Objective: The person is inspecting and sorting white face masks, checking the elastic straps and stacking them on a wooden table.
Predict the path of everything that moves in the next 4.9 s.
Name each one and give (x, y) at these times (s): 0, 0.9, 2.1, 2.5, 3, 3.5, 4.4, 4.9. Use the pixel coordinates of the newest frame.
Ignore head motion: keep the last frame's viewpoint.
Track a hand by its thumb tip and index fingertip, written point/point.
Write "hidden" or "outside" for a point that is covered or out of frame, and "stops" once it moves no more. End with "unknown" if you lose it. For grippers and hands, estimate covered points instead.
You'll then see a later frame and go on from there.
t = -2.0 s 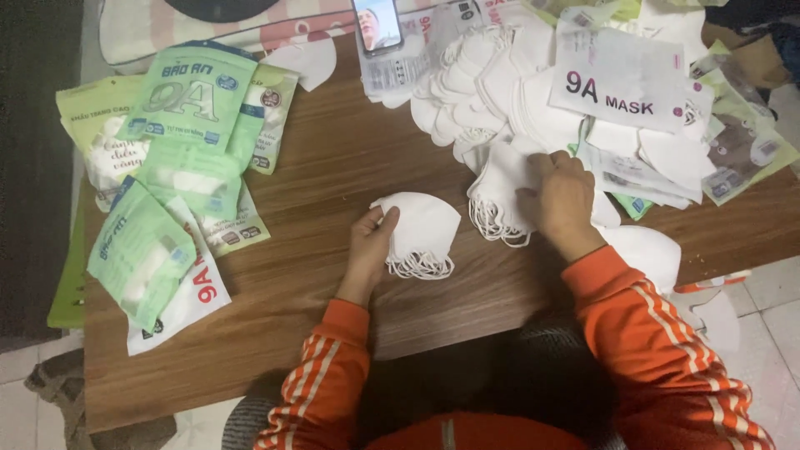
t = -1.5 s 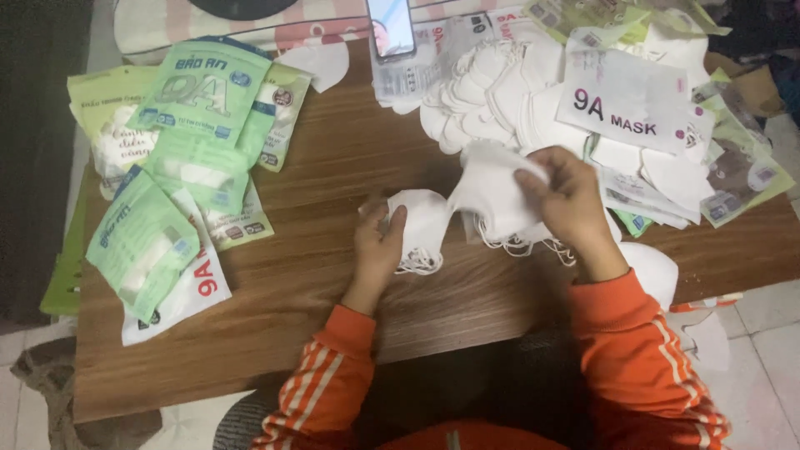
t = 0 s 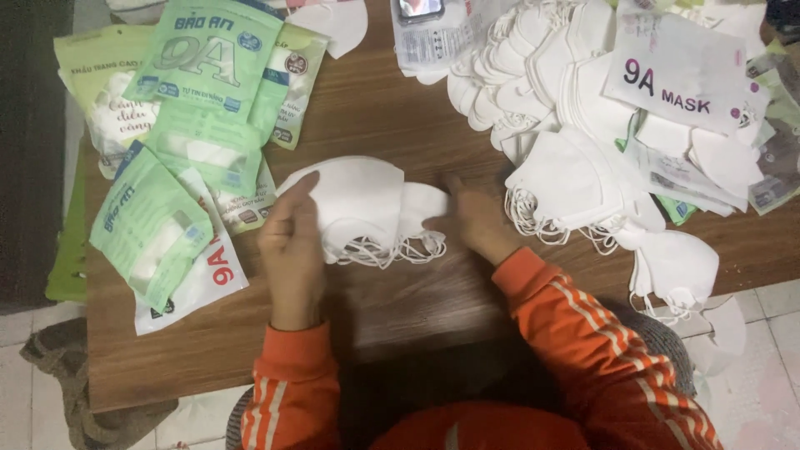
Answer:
stack of white face masks: (406, 219) (402, 223) (417, 235) (428, 234) (426, 232) (426, 235) (424, 232) (417, 233)
white face mask: (565, 177) (558, 169) (455, 232) hidden hidden hidden hidden hidden
white face mask: hidden hidden (551, 168) (551, 168) (551, 168) (550, 169) (552, 171) (497, 201)
left hand: (306, 199)/(313, 177) (373, 207)/(376, 195) (412, 218)/(410, 205) (399, 211)/(404, 210) (394, 207)/(398, 207) stops
right hand: (426, 223)/(445, 185) (577, 184)/(602, 141) (478, 211)/(476, 210) (520, 183)/(526, 168) (554, 182)/(573, 158) (556, 187)/(575, 164) (565, 186)/(572, 167) (505, 201)/(513, 180)

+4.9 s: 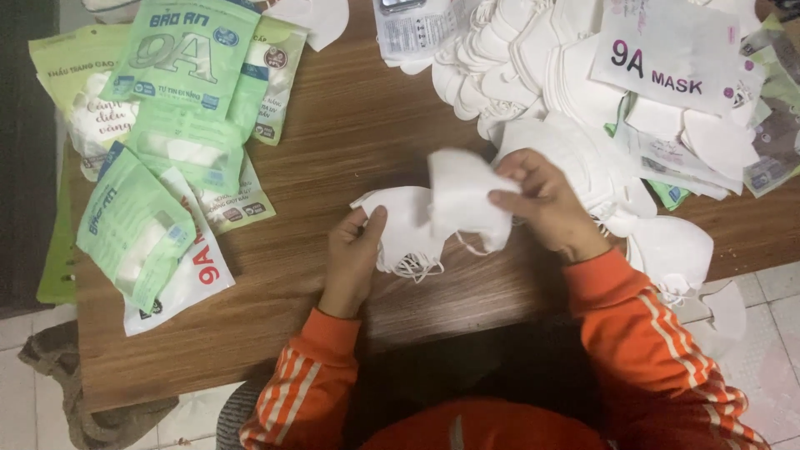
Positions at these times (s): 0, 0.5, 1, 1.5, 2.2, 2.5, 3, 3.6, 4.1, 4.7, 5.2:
stack of white face masks: (404, 229) (417, 235) (423, 231) (416, 225) (412, 224) (419, 226) (423, 228) (417, 225) (410, 225) (430, 239) (419, 229)
white face mask: (470, 198) (432, 230) hidden hidden hidden hidden hidden hidden hidden hidden hidden
white face mask: hidden (542, 161) (542, 161) (534, 160) (509, 164) (442, 220) hidden hidden hidden hidden hidden
white face mask: hidden hidden hidden hidden hidden (539, 156) (539, 156) (530, 162) (510, 170) (435, 237) hidden
left hand: (379, 209)/(382, 205) (385, 210)/(396, 208) (389, 210)/(394, 207) (384, 209)/(388, 204) (380, 207)/(385, 201) (385, 208)/(390, 201) (393, 210)/(397, 204) (390, 207)/(394, 201) (381, 206)/(387, 201) (405, 216)/(409, 212) (389, 205)/(390, 203)
right hand: (490, 194)/(498, 171) (450, 224)/(453, 201) (479, 200)/(478, 173) (558, 172)/(578, 146) (531, 162)/(543, 134) (465, 206)/(468, 183) (469, 200)/(474, 175) (561, 172)/(568, 144) (543, 159)/(550, 148) (458, 213)/(461, 206) (554, 178)/(567, 152)

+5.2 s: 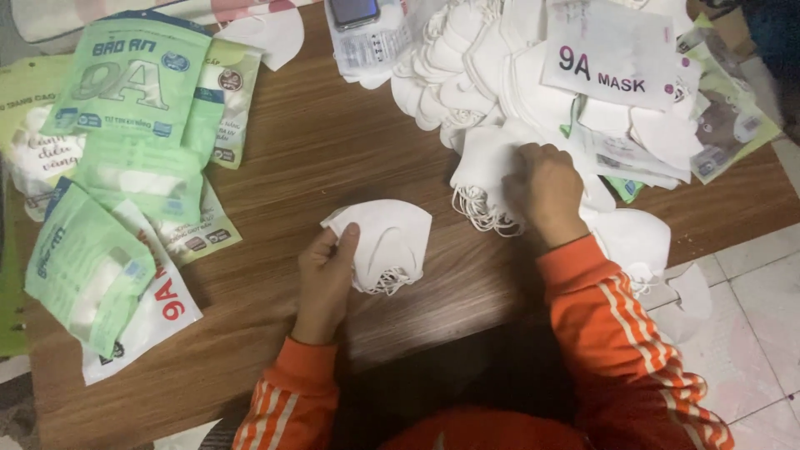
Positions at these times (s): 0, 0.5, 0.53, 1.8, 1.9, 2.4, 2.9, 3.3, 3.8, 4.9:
white face mask: (492, 162) (493, 163) (494, 163) (372, 232) hidden hidden hidden hidden hidden hidden
left hand: (353, 222)/(355, 219) (355, 223)/(356, 219) (355, 222)/(357, 218) (341, 224)/(343, 220) (339, 226)/(340, 219) (342, 220)/(334, 208) (339, 232)/(365, 219) (336, 229)/(363, 227) (372, 243)/(368, 229) (354, 231)/(366, 217)
right hand: (515, 181)/(524, 156) (517, 180)/(524, 158) (516, 178)/(521, 159) (423, 220)/(408, 198) (419, 229)/(405, 194) (407, 262)/(403, 226) (403, 267)/(402, 225) (409, 244)/(408, 212) (404, 232)/(403, 197) (412, 231)/(403, 217)

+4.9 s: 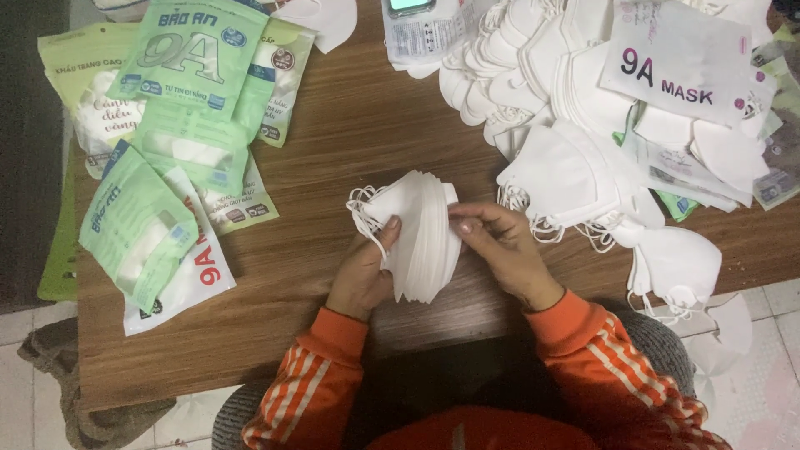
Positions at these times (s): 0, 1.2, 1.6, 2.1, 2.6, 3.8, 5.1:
right hand: (453, 223)/(445, 208) (446, 231)/(444, 206) (449, 233)/(443, 213) (443, 230)/(443, 195) (443, 238)/(438, 214) (438, 231)/(441, 188) (439, 237)/(440, 214)

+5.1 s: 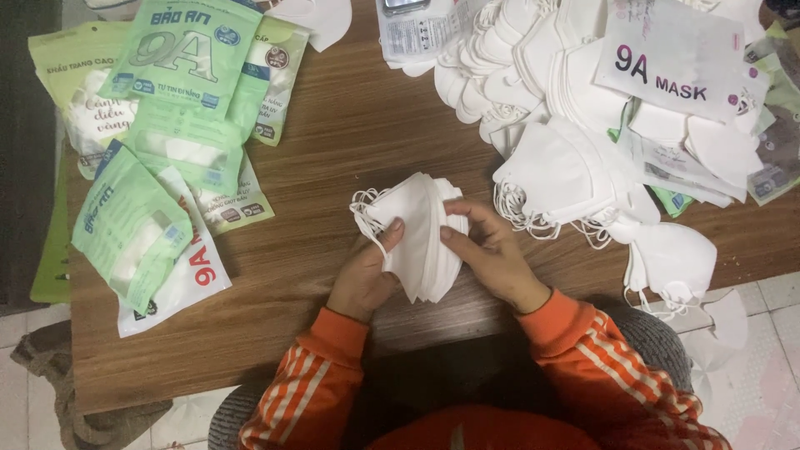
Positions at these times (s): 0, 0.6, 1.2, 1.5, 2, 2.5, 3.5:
stack of white face masks: (416, 235) (418, 235) (419, 236) (419, 236) (417, 235) (548, 133) (425, 221)
white face mask: hidden hidden hidden hidden hidden (495, 201) (522, 192)
left hand: (399, 221)/(410, 211) (395, 225)/(408, 212) (402, 226)/(413, 210) (399, 225)/(410, 213) (401, 225)/(411, 211) (421, 228)/(382, 200) (414, 246)/(403, 208)
right hand: (436, 235)/(437, 212) (441, 231)/(437, 203) (442, 232)/(436, 211) (443, 231)/(439, 209) (437, 235)/(435, 205) (549, 171)/(580, 131) (449, 230)/(448, 196)

